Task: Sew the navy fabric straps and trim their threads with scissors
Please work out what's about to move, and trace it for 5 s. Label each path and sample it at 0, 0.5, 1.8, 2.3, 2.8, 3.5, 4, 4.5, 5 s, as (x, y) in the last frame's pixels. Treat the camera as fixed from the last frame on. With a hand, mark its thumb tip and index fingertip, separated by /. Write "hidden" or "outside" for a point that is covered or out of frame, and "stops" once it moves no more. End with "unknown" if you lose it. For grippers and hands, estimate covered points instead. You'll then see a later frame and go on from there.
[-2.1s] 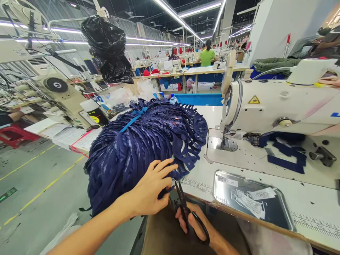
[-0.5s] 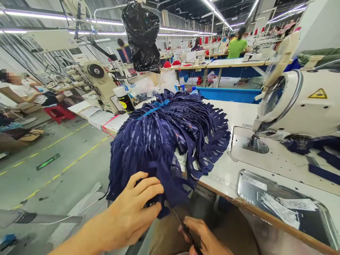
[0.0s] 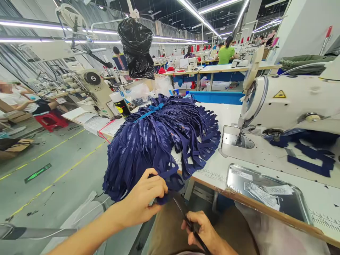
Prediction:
black scissors: (190, 225) (192, 218) (199, 197) (199, 195) (202, 197) (198, 201) (198, 195) (195, 203) (197, 200)
left hand: (157, 198)/(161, 204) (176, 191)/(173, 197) (179, 189)/(186, 165) (182, 173)/(185, 174) (187, 176)/(187, 180) (180, 180)/(184, 177) (177, 181)/(181, 182) (170, 192)/(175, 182) (182, 174)/(183, 178)
right hand: (189, 244)/(184, 233) (192, 235)/(187, 228) (203, 206)/(192, 207) (207, 203)/(194, 205) (204, 206)/(196, 205) (197, 208)/(194, 209) (203, 203)/(192, 205) (201, 211)/(190, 213) (196, 210)/(193, 210)

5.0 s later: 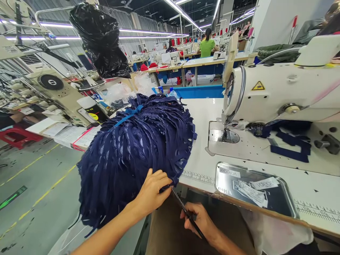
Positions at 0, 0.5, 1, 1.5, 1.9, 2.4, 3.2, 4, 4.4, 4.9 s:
bundle of navy fabric straps: (135, 149) (135, 149) (133, 149) (134, 151) (138, 158) (138, 156) (138, 154) (133, 158) (133, 158) (131, 162)
black scissors: (187, 213) (188, 209) (186, 209) (196, 223) (197, 251) (205, 243) (202, 222) (200, 213) (199, 214) (210, 223)
left hand: (168, 185)/(170, 190) (161, 196)/(165, 202) (161, 200)/(167, 184) (164, 211)/(167, 219) (157, 231)/(164, 239) (163, 232)/(171, 237) (174, 213)/(179, 218) (179, 190)/(188, 185) (187, 189)/(190, 187) (176, 207)/(183, 212)
right hand: (185, 228)/(184, 224) (195, 224)/(183, 223) (192, 217)/(181, 220) (202, 244)/(189, 236) outside outside (212, 244)/(197, 238) (193, 224)/(196, 220) (190, 222)/(198, 223) (218, 248)/(200, 231)

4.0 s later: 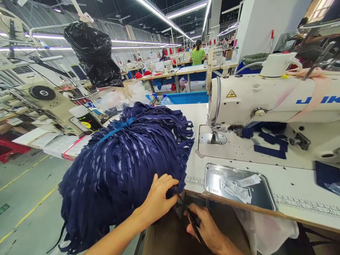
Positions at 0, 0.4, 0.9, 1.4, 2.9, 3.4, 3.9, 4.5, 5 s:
bundle of navy fabric straps: (125, 164) (125, 164) (122, 168) (122, 165) hidden (119, 167) (121, 166) (118, 169) (119, 170)
black scissors: (191, 215) (191, 216) (201, 224) (188, 239) hidden (184, 220) (183, 216) (178, 202) (181, 206)
left hand: (170, 194)/(179, 188) (178, 192)/(181, 190) (164, 208)/(170, 213) (149, 229)/(158, 232) unknown
right hand: (184, 226)/(188, 223) (182, 225)/(191, 226) (206, 247)/(192, 233) outside unknown

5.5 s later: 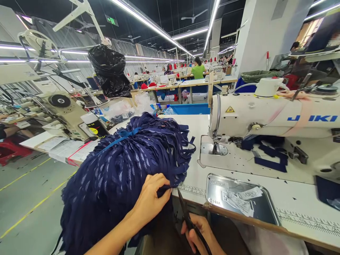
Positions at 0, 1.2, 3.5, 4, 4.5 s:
bundle of navy fabric straps: (126, 171) (127, 171) hidden hidden (137, 148)
black scissors: (188, 220) (184, 223) hidden hidden (139, 138)
left hand: (169, 188)/(171, 191) (157, 201)/(162, 188) unknown

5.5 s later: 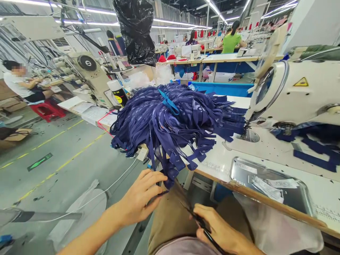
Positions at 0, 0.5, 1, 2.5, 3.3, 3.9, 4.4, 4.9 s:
black scissors: (197, 217) (188, 212) (186, 205) (195, 197) (202, 188) (205, 189) (206, 197) (207, 202)
left hand: (159, 193)/(164, 197) (157, 191)/(155, 199) (152, 185)/(152, 191) (173, 184)/(171, 182) (188, 176)/(190, 181) (189, 175)/(196, 162) (188, 180)/(190, 184) (191, 184)/(191, 178)
right hand: (194, 234)/(196, 231) (182, 219)/(182, 221) (180, 214)/(181, 217) (191, 205)/(190, 205) (205, 196)/(195, 197) (208, 195)/(196, 196) (210, 206)/(199, 205) (209, 207)/(201, 210)

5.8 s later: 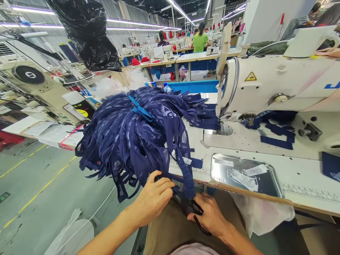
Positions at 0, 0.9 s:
left hand: (168, 191)/(169, 200) (161, 195)/(167, 199)
right hand: (185, 217)/(194, 211) (193, 232)/(188, 223)

